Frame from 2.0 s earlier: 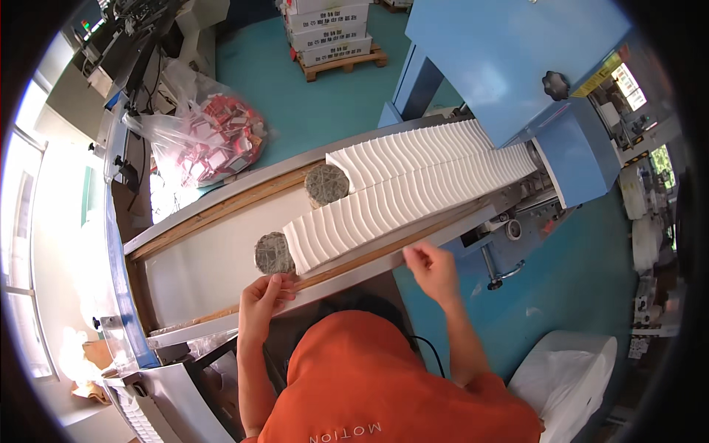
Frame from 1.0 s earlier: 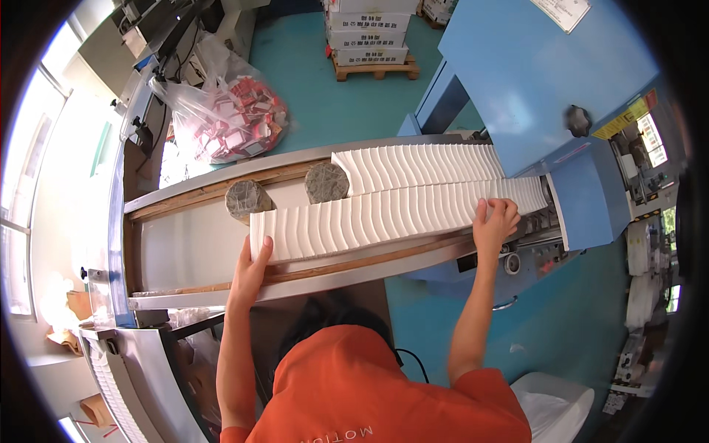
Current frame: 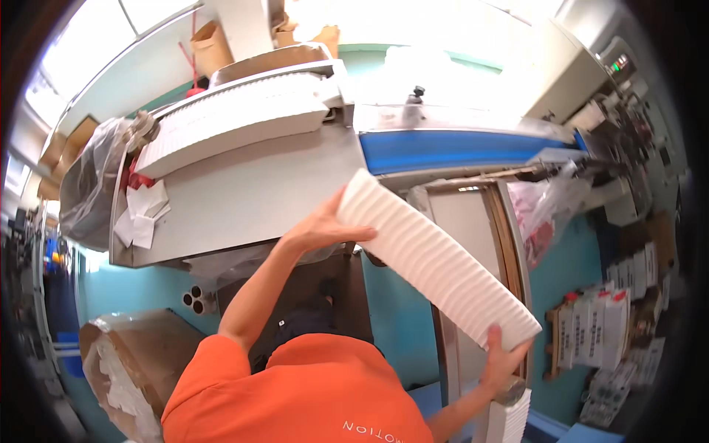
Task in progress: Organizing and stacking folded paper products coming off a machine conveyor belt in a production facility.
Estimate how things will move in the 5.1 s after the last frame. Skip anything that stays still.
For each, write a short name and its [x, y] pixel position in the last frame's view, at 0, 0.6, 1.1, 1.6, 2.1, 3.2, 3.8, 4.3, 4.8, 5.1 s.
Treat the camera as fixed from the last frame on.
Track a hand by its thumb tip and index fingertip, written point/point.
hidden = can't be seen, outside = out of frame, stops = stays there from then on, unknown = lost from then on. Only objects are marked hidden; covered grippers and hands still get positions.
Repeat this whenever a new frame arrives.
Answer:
long row of folded white napkins: [441, 264] [264, 217] [268, 210] [267, 208] [266, 205] [269, 218] [261, 198] [273, 191] [277, 184] [281, 183]
round gray stone weight: [419, 200] [480, 283] [511, 332] [489, 441] outside hidden hidden hidden hidden hidden
left hand: [375, 233]/[362, 190] [255, 293]/[238, 288] [302, 244]/[302, 241] [374, 259]/[372, 251] [251, 249]/[263, 253] [228, 164]/[211, 167] [187, 202]/[161, 209] [200, 196]/[175, 196] [208, 191]/[181, 189] [213, 189]/[188, 186]
right hand: [496, 326]/[527, 319] [264, 160]/[261, 133] [508, 304]/[528, 317] [480, 420]/[488, 439] [380, 330]/[390, 313] [335, 243]/[348, 246] [353, 171]/[346, 176] [353, 170]/[350, 174] [362, 162]/[356, 168] [361, 156]/[362, 167]

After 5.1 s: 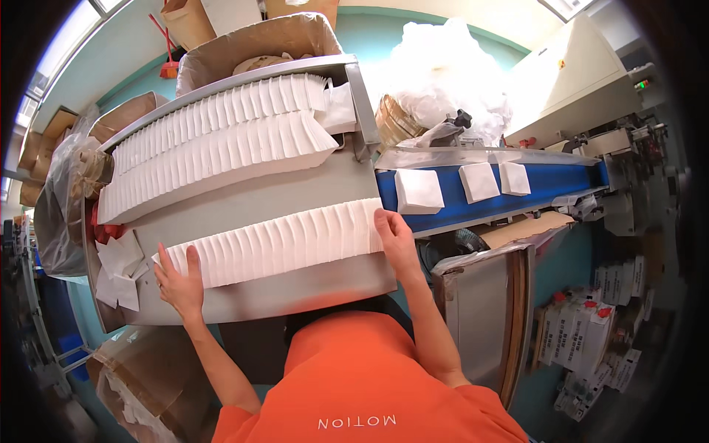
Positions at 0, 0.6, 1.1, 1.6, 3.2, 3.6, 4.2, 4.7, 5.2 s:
long row of folded white napkins: [274, 245] [274, 244] [272, 243] [273, 242] [259, 243] [267, 243] [262, 242] [249, 246] [252, 243]
small stack of white napkins: hidden hidden hidden hidden [446, 179] [519, 173] [464, 173] [372, 169] [384, 186]
left hand: [190, 250]/[159, 245] [191, 249]/[160, 243] [197, 246]/[164, 239] [202, 243]/[168, 237] [369, 212]/[360, 207] [359, 216]/[353, 210] [344, 214]/[340, 178] [342, 208]/[330, 157] [342, 207]/[345, 170]
right hand: [379, 212]/[375, 216] [377, 214]/[367, 218] [369, 211]/[367, 218] [362, 215]/[364, 216] [433, 200]/[440, 181] [525, 174]/[529, 170] [451, 194]/[451, 185] [349, 200]/[364, 186] [349, 201]/[374, 179]

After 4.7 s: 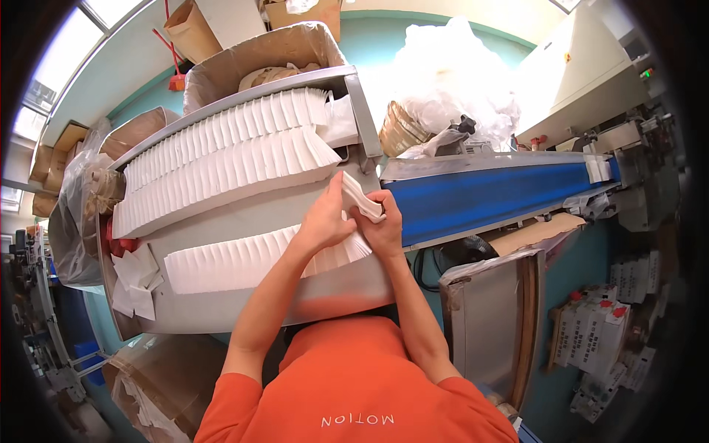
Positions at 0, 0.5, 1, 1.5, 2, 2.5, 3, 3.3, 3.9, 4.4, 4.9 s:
long row of folded white napkins: [261, 259] [264, 257] [259, 260] [260, 259] [281, 247] [286, 247] [290, 248] [299, 249] [301, 249] [309, 248] [310, 248]
small stack of white napkins: [361, 196] [374, 212] [406, 210] [529, 190] [529, 190] [529, 190] [529, 190] [529, 190] [529, 190] hidden hidden
left hand: [351, 221]/[338, 171] [351, 220]/[353, 183] [350, 221]/[352, 187] [164, 265]/[169, 273] [197, 258]/[195, 257] [237, 247]/[199, 233] [248, 247]/[203, 234] [257, 248]/[211, 232] [270, 247]/[221, 231] unknown
right hand: [358, 212]/[372, 199] [358, 213]/[381, 191] [395, 210]/[417, 195] [332, 230]/[347, 219] [386, 240]/[380, 235] [375, 228]/[364, 228] [374, 230]/[367, 229] [398, 224]/[393, 225] [375, 228]/[374, 226] stops

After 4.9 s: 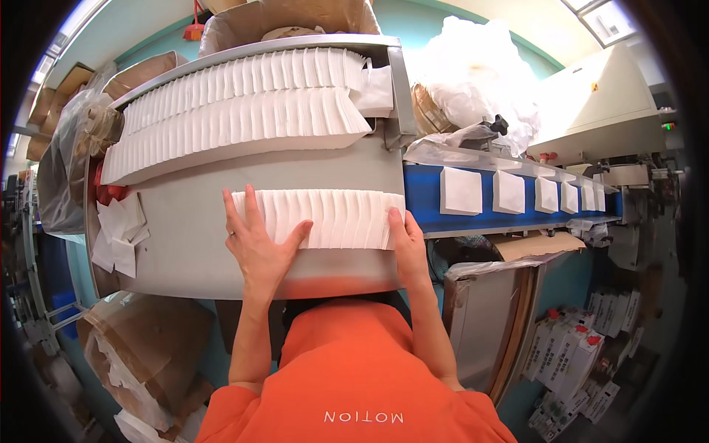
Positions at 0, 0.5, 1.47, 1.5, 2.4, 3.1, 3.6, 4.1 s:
long row of folded white napkins: [318, 218] [318, 220] [334, 212] [337, 212] [319, 211] [302, 212] [267, 206] [275, 208]
small stack of white napkins: hidden [409, 206] [473, 195] [477, 196] [591, 221] stops
small stack of white napkins: hidden hidden hidden hidden [391, 195] [372, 194] [383, 203] [425, 193]
left hand: [306, 224]/[247, 188] [309, 224]/[251, 188] [308, 219]/[254, 185] [308, 219]/[254, 185] [302, 216]/[249, 182] [321, 217]/[264, 176] [350, 207]/[347, 179] [344, 205]/[346, 181]
right hand: [392, 213]/[386, 210] [405, 219]/[408, 213] [442, 202]/[439, 198] [445, 202]/[441, 198] [377, 209]/[398, 193] [367, 205]/[375, 198] [382, 215]/[396, 199] [433, 205]/[451, 204]

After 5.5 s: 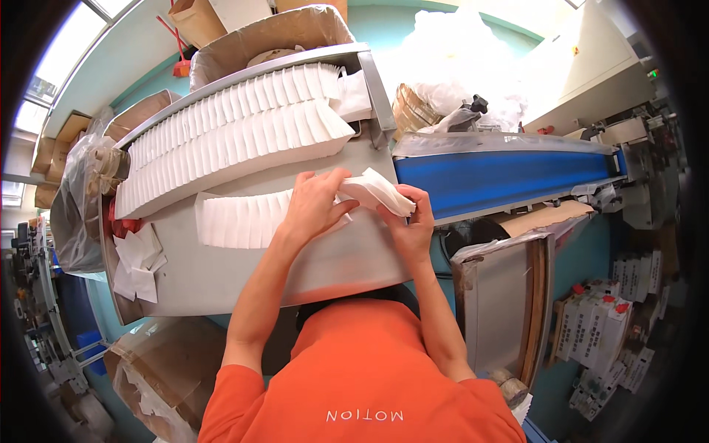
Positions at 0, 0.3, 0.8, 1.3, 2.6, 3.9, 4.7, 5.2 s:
long row of folded white napkins: [269, 219] [269, 219] [271, 218] [270, 218] [315, 228] [316, 221] [340, 218] [348, 218]
small stack of white napkins: [377, 194] [370, 185] [375, 179] [348, 130] [303, 102] stops
left hand: [354, 206]/[348, 181] [351, 203]/[348, 170] [343, 196]/[344, 161] [336, 201]/[325, 176] [265, 221]/[238, 206] [315, 233]/[262, 209] [356, 235]/[313, 198] [365, 239]/[328, 200]
right hand: [381, 207]/[397, 190] [371, 199]/[384, 184] [381, 189]/[394, 174] [370, 124]/[373, 110] [370, 206]/[375, 201] [362, 208]/[360, 211] [373, 207]/[371, 208] [376, 208]/[373, 210]

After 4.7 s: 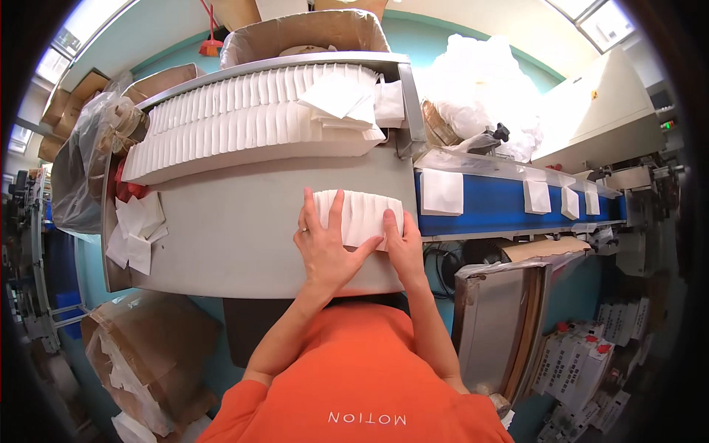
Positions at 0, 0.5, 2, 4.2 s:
long row of folded white napkins: [357, 218] [365, 219] [380, 220] hidden
left hand: [371, 237]/[336, 194] [379, 242]/[351, 198] [387, 240]/[347, 195] [322, 143]/[306, 127]
right hand: [391, 213]/[386, 214] [393, 214]/[388, 216] [398, 221]/[395, 219] [426, 215]/[435, 213]

